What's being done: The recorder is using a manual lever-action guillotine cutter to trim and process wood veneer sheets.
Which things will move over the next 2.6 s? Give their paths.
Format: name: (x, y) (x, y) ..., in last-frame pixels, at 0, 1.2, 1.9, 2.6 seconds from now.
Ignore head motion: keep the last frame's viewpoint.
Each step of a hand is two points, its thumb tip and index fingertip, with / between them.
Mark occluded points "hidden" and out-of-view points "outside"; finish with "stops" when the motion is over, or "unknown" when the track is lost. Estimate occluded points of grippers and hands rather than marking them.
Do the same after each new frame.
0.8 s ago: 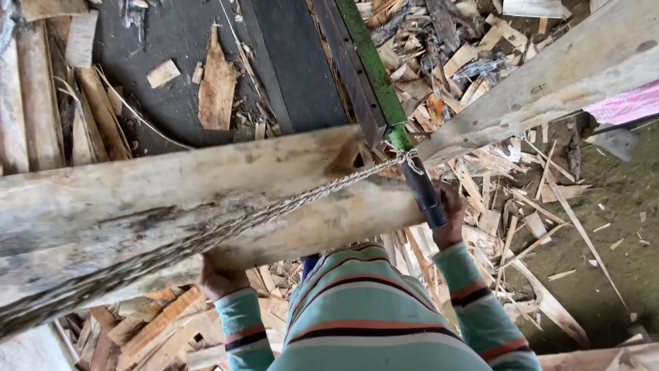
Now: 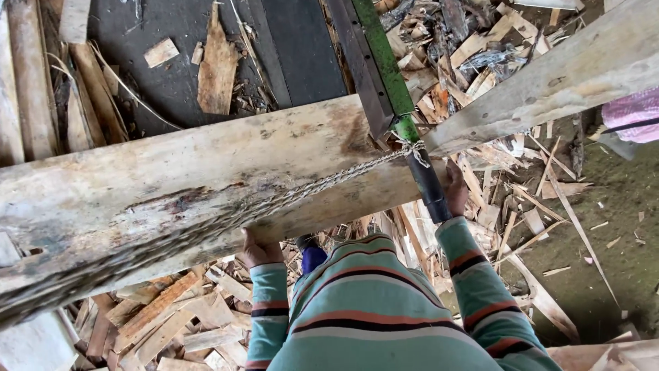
large pale wood veneer sheet: (206, 193) (201, 192) (188, 192) (194, 213)
green cutter lever with blade and black handle: (383, 82) (372, 86) (362, 82) (361, 74)
right hand: (441, 172)/(451, 162) (394, 179)/(408, 157) (383, 179)/(399, 156) (394, 185)/(407, 160)

